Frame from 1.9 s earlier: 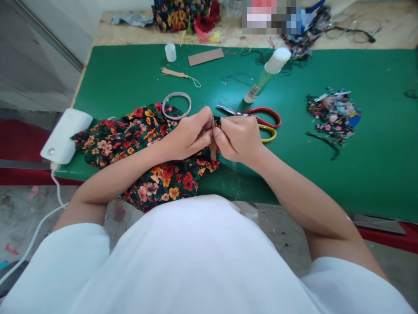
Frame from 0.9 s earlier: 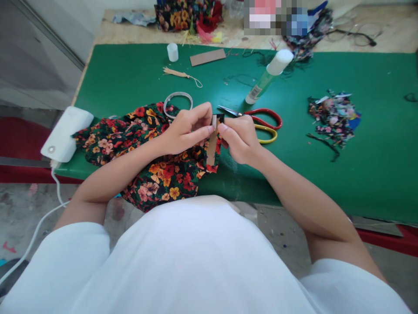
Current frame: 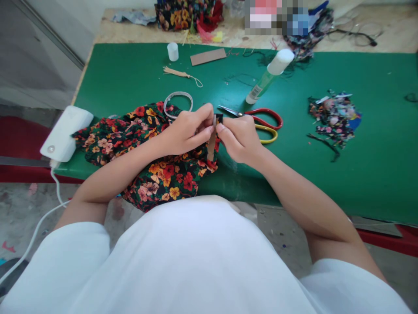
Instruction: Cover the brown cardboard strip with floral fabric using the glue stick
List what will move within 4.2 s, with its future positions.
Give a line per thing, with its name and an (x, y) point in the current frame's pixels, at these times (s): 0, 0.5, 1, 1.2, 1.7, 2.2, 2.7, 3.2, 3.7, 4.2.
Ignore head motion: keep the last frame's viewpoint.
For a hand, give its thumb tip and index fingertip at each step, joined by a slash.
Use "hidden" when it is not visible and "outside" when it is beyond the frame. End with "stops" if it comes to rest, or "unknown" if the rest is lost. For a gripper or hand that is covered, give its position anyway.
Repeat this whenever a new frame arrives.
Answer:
cardboard strip backed with floral fabric: (212, 142) (210, 144) (210, 145) (209, 144) (211, 141) (216, 133) (217, 129) (212, 139) stops
left hand: (217, 128)/(211, 129) (214, 128)/(210, 125) (212, 126)/(208, 127) (210, 126)/(208, 126) (212, 123)/(207, 125) (207, 102)/(200, 116) (200, 110)/(193, 112) (210, 110)/(206, 112) (211, 115)/(205, 117) (209, 113)/(204, 114)
right hand: (210, 123)/(219, 138) (208, 123)/(217, 137) (209, 124)/(216, 137) (210, 123)/(217, 137) (211, 117)/(219, 138) (218, 106)/(227, 132) (219, 99)/(227, 128) (212, 120)/(221, 136) (206, 124)/(218, 136) (203, 120)/(217, 134)

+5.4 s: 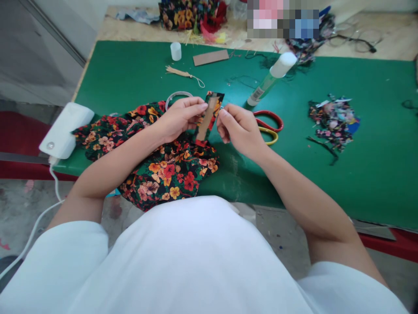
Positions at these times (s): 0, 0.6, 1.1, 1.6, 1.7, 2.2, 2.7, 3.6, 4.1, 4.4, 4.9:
cardboard strip backed with floral fabric: (208, 118) (200, 116) (200, 116) (198, 102) (198, 102) (202, 99) (213, 120) (200, 115) stops
beige tassel with cord loop: (182, 73) (182, 73) (182, 73) (182, 73) (182, 73) (182, 73) (182, 73) (182, 73) (176, 70) (226, 92) (222, 110)
small white tape backing piece: hidden hidden hidden (197, 117) (197, 117) (203, 108) (239, 106) (304, 102) stops
left hand: (211, 105)/(203, 111) (205, 104)/(204, 109) (202, 106)/(203, 110) (203, 86)/(197, 99) (204, 86)/(197, 99) (203, 98)/(202, 101) (208, 127)/(219, 111) (184, 99)/(194, 95) (196, 101)/(203, 92) (213, 87)/(231, 73) (207, 106)/(206, 104)
right hand: (213, 106)/(220, 125) (207, 137)/(204, 134) (209, 139)/(202, 134) (204, 134)/(198, 130) (201, 134)/(195, 127) (206, 121)/(201, 111) (331, 71)/(327, 70) (361, 34)/(358, 33) (271, 77)/(266, 87) (224, 107)/(233, 80) (216, 112)/(213, 118)

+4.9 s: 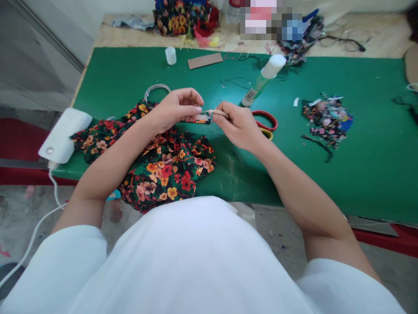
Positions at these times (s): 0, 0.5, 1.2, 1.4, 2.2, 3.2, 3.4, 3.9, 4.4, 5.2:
beige tassel with cord loop: (214, 112) (212, 120) (213, 120) (213, 120) (212, 121) (211, 124) (208, 123) hidden hidden hidden
left hand: (202, 108)/(200, 106) (195, 114)/(196, 116) (195, 120)/(195, 121) (194, 120)/(196, 120) (191, 120)/(194, 124) (192, 120)/(198, 124) (191, 120)/(197, 124) (200, 125)/(195, 125) (200, 124)/(196, 125) (196, 120)/(195, 122)
right hand: (210, 114)/(208, 120) (207, 122)/(211, 113) (211, 118)/(211, 119) (212, 121)/(211, 120) (214, 123)/(211, 122) (215, 125)/(211, 121) (214, 125)/(209, 122) (215, 124)/(210, 127) stops

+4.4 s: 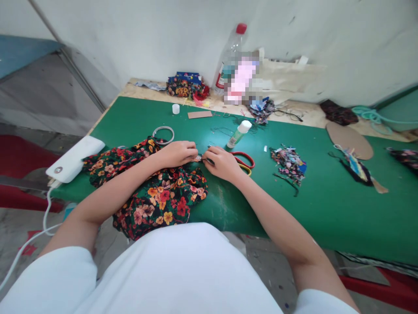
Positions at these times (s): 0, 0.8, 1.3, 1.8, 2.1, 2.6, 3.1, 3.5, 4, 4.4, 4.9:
beige tassel with cord loop: hidden hidden hidden hidden hidden hidden hidden hidden (204, 160) (212, 167) (222, 176)
right hand: (205, 159)/(202, 160) (206, 157)/(200, 158) (205, 159)/(199, 160) (205, 160)/(195, 159) (205, 159)/(194, 156) (205, 159)/(195, 157) (206, 160)/(201, 160) (207, 160)/(204, 162) (201, 162)/(202, 155) (200, 162)/(205, 162) (206, 164)/(212, 166)

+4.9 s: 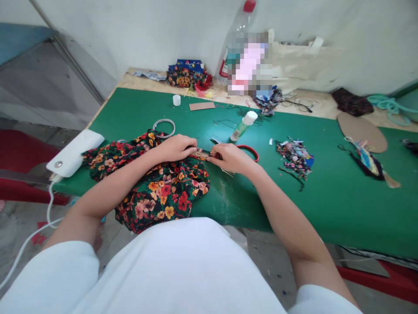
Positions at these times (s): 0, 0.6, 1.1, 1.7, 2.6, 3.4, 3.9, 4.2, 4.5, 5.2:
left hand: (195, 149)/(193, 151) (190, 148)/(186, 146) (187, 149)/(182, 149) (185, 149)/(177, 153) (186, 151)/(178, 150) stops
right hand: (208, 158)/(214, 160) (213, 159)/(212, 155) (205, 165)/(205, 167) (213, 166)/(221, 166) (203, 168)/(206, 169) stops

